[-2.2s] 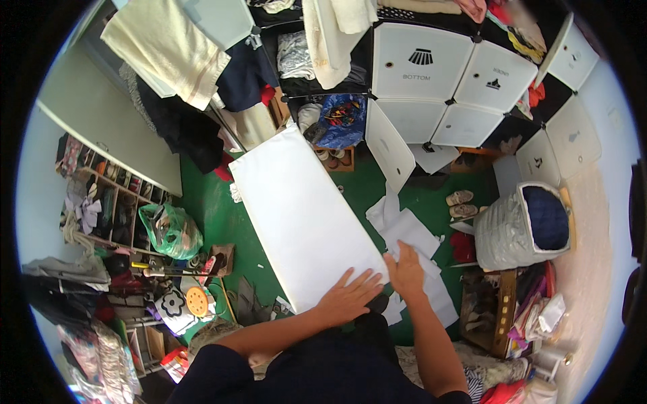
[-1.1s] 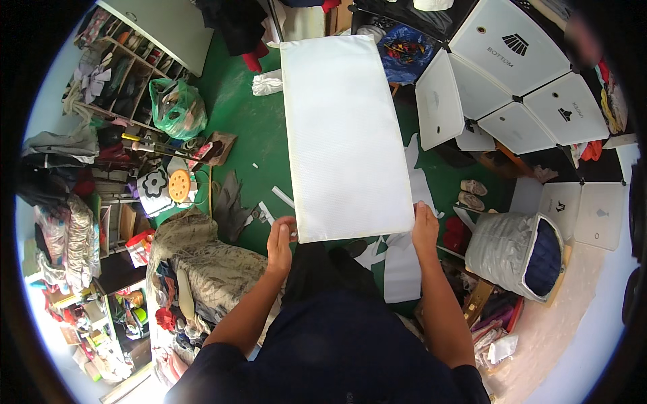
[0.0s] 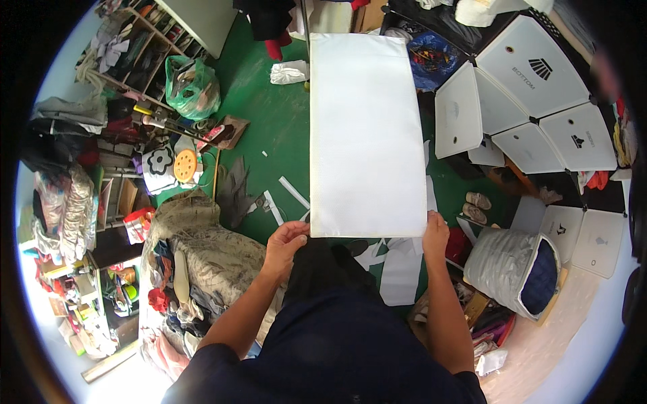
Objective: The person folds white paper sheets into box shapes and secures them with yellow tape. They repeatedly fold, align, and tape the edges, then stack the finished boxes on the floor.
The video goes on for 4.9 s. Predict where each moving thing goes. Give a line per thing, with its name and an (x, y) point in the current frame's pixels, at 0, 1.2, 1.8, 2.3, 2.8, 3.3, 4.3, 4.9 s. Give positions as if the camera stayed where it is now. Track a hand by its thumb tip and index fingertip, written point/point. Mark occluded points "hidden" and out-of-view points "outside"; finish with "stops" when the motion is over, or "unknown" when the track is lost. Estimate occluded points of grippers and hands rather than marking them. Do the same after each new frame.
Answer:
left hand: (304, 239)/(305, 225) (325, 229)/(326, 225) (325, 238)/(330, 237) (332, 238)/(332, 242) (318, 241)/(321, 239) (325, 234)/(333, 235) (336, 222)/(339, 221) (318, 182)/(323, 178)
right hand: (433, 211)/(426, 215) (454, 218)/(448, 221) (457, 225)/(454, 227) (450, 223)/(448, 226) (448, 224)/(445, 225) (442, 227)/(434, 226) (454, 208)/(447, 222) (452, 205)/(451, 213)

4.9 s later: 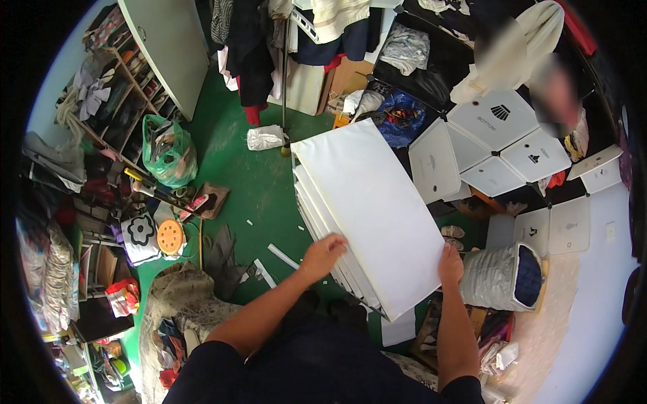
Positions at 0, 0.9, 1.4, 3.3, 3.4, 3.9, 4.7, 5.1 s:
white multi-tier shelf rack: (366, 217) (374, 215) (365, 206) (372, 194) (372, 194) (372, 194) (354, 185) (351, 188)
left hand: (343, 248)/(344, 244) (314, 149)/(308, 135) (290, 145)/(284, 148) (308, 169)/(307, 142) (307, 170)/(307, 142) (289, 159)/(283, 136) (247, 157)/(246, 159) (247, 163)/(247, 169)
right hand: (448, 244)/(446, 250) (459, 260)/(450, 263) (465, 236)/(458, 241) (418, 217)/(434, 205) (417, 218)/(434, 206) (431, 231)/(448, 225) (427, 215)/(424, 219) (440, 238)/(434, 239)

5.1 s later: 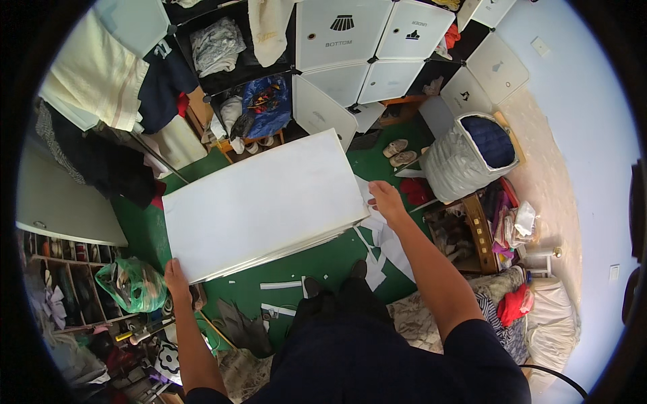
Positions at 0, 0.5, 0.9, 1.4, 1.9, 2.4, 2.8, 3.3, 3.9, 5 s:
white multi-tier shelf rack: (263, 207) (269, 206) (269, 206) (269, 206) (269, 206) (269, 206) (269, 206) (269, 206) (271, 204) (300, 240)
left hand: (175, 259)/(181, 263) (174, 257)/(182, 260) (168, 263)/(173, 261) (216, 270)/(228, 262) (245, 250)/(250, 246) (243, 246)/(246, 246) (212, 258)/(216, 259) (236, 252)/(240, 251) (243, 247)/(246, 245) (268, 287)/(269, 278)
right hand: (372, 184)/(369, 187) (407, 246)/(402, 251) (405, 270)/(403, 277) (399, 276)/(397, 282) (398, 287)/(398, 292) (400, 293)/(398, 295) (400, 292)/(399, 295) (397, 291)/(398, 294) (395, 294)/(394, 296) (382, 271)/(368, 279)

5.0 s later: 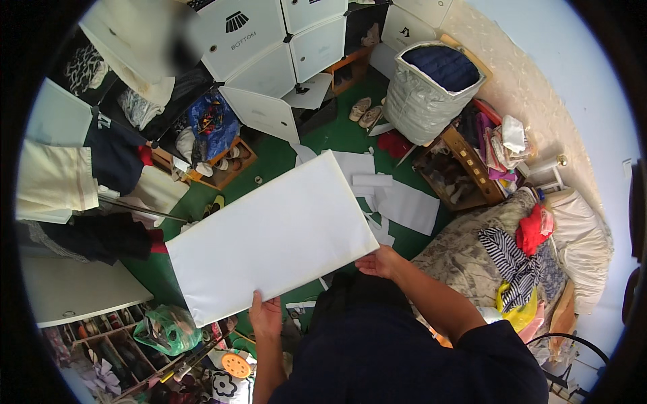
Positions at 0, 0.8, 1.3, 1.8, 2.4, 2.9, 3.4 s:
white multi-tier shelf rack: (273, 237) (371, 199) (429, 154) (428, 132) (419, 138) (415, 148) (415, 148)
left hand: (255, 291)/(256, 282) (356, 233)/(355, 223) (399, 143)/(400, 144) (394, 116)/(395, 118) (379, 121)/(380, 123) (370, 149)/(369, 152) (321, 266)/(318, 267)
right hand: (367, 239)/(358, 251) (443, 262)/(426, 271) (450, 248)/(439, 246) (440, 220)/(431, 216) (425, 221)/(418, 221) (436, 235)/(421, 238) (483, 224)/(468, 224)

